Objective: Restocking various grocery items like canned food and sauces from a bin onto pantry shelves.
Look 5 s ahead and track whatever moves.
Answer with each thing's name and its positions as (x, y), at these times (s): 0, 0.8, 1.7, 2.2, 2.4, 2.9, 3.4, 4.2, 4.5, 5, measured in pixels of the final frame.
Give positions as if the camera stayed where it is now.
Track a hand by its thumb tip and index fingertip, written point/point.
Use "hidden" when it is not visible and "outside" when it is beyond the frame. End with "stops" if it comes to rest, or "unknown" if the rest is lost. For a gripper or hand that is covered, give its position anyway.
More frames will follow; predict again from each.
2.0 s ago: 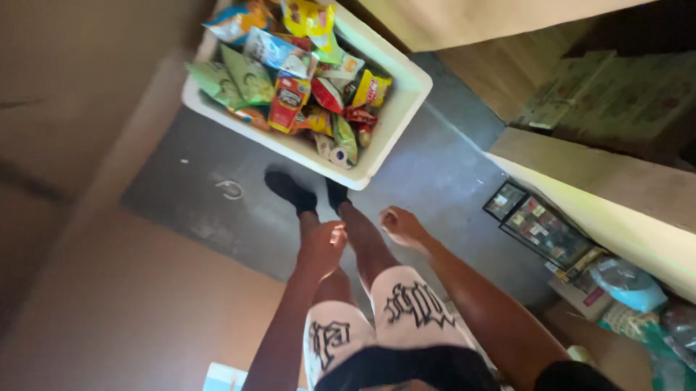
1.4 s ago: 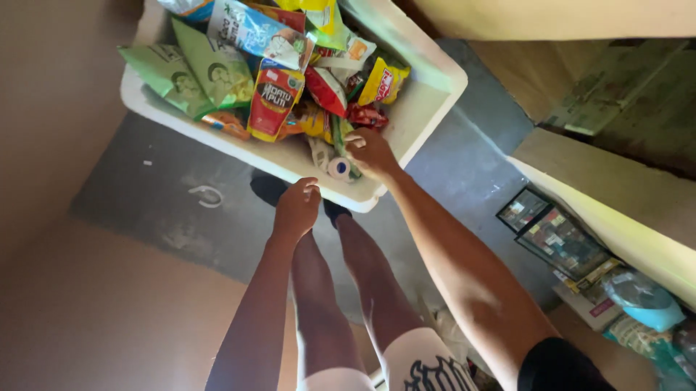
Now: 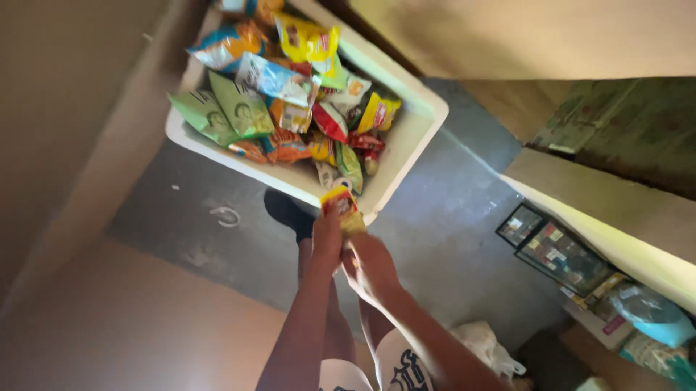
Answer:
red and yellow Datu Puti pouch: (344, 211) (433, 371) hidden hidden hidden hidden hidden hidden hidden hidden
left hand: (334, 198)/(344, 196) (362, 218)/(368, 206) unknown
right hand: (343, 254)/(349, 247) outside/(421, 354) outside unknown

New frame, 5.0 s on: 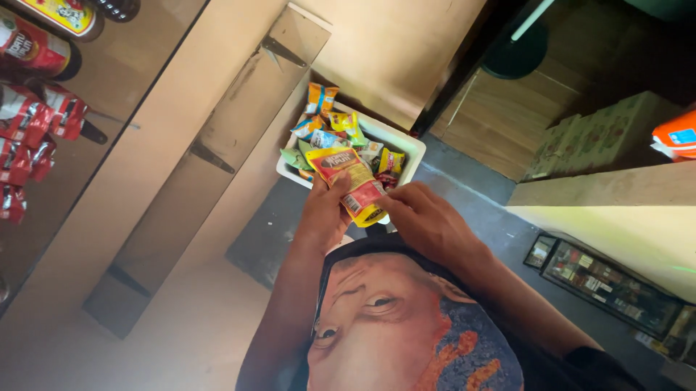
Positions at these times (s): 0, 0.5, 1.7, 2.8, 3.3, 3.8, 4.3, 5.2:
red and yellow Datu Puti pouch: (349, 185) (351, 188) (322, 172) (339, 182) (337, 184) (297, 220) (204, 300) outside
left hand: (345, 176)/(342, 161) (323, 167)/(364, 167) (322, 172)/(317, 160) (315, 169)/(329, 152) (297, 175)/(324, 156) (255, 228)/(279, 215) (131, 326)/(167, 314) outside
right hand: (396, 220)/(381, 202) (381, 215)/(378, 202) (358, 218)/(362, 208) (369, 225)/(379, 244) (373, 216)/(379, 238) (352, 244)/(358, 255) (258, 305)/(250, 297) outside

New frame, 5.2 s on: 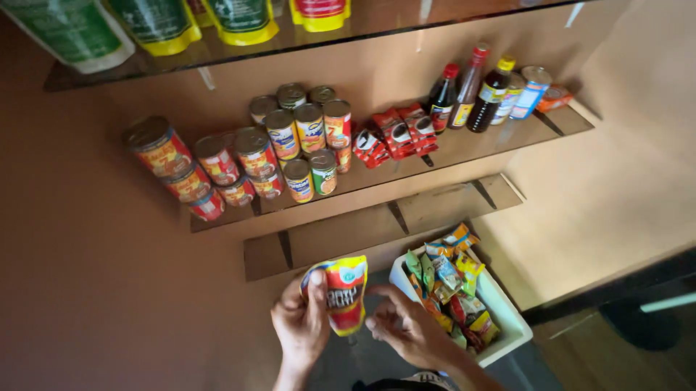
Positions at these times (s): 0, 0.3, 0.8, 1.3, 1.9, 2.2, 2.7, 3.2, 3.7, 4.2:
red and yellow Datu Puti pouch: (341, 294) (390, 244) (415, 44) outside outside outside outside outside outside outside
left hand: (318, 278)/(328, 276) (370, 227)/(377, 223) outside outside outside outside outside outside outside outside
right hand: (371, 329)/(368, 298) (385, 275)/(392, 231) (436, 47)/(434, 18) outside outside outside (366, 37)/(375, 30) (373, 24)/(377, 12) (367, 23)/(370, 14) (332, 31)/(359, 40)

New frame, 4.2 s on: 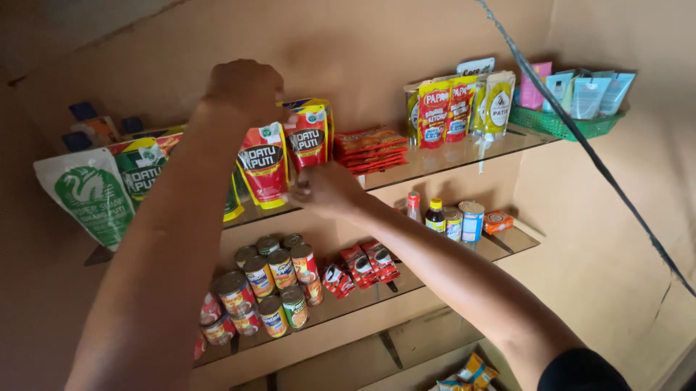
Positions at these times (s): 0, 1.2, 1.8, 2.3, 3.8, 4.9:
red and yellow Datu Puti pouch: (308, 141) (321, 136) (329, 143) (330, 147) hidden hidden
left hand: (287, 115)/(273, 99) (316, 93)/(318, 94) (335, 107)/(329, 92) (320, 142)/(323, 111) (395, 385)/(401, 370) outside
right hand: (284, 199)/(308, 197) (335, 180)/(332, 175) (366, 110)/(368, 104) (352, 148)/(348, 129) (479, 337)/(478, 331) outside

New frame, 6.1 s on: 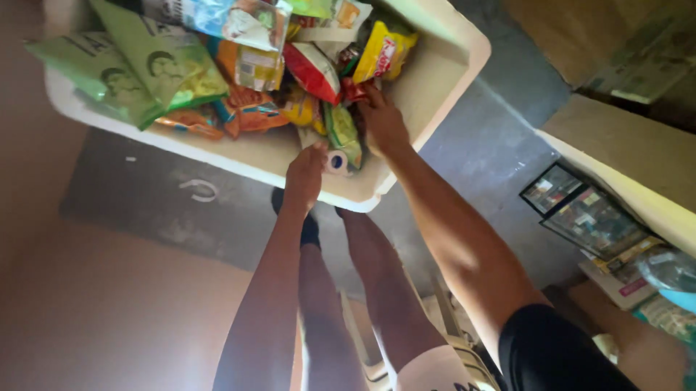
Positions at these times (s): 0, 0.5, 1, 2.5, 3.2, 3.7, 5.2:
red coffee sachet: (356, 92) (362, 151) (326, 199) (336, 253) hidden hidden hidden
left hand: (321, 155)/(325, 156) (348, 164)/(349, 159) (310, 202)/(317, 202) (306, 222)/(316, 234) unknown
right hand: (364, 125)/(356, 109) (370, 169)/(378, 153) (381, 193)/(377, 202) (378, 241)/(373, 259) unknown

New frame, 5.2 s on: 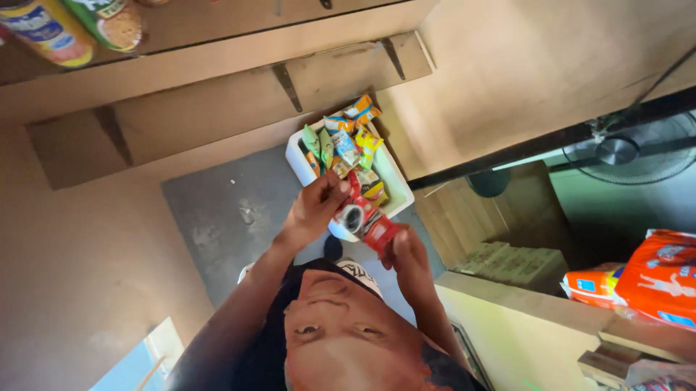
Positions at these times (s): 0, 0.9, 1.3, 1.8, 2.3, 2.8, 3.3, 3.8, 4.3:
red coffee sachet: (364, 220) (364, 208) (356, 179) (311, 116) (289, 26) outside outside outside outside
left hand: (347, 190)/(345, 198) (346, 177)/(340, 191) (323, 154)/(333, 177) (268, 122)/(286, 127) (275, 84)/(280, 86) outside outside outside outside
right hand: (399, 234)/(387, 241) (391, 217)/(384, 228) (388, 185)/(382, 193) (353, 120)/(340, 84) outside outside outside outside outside

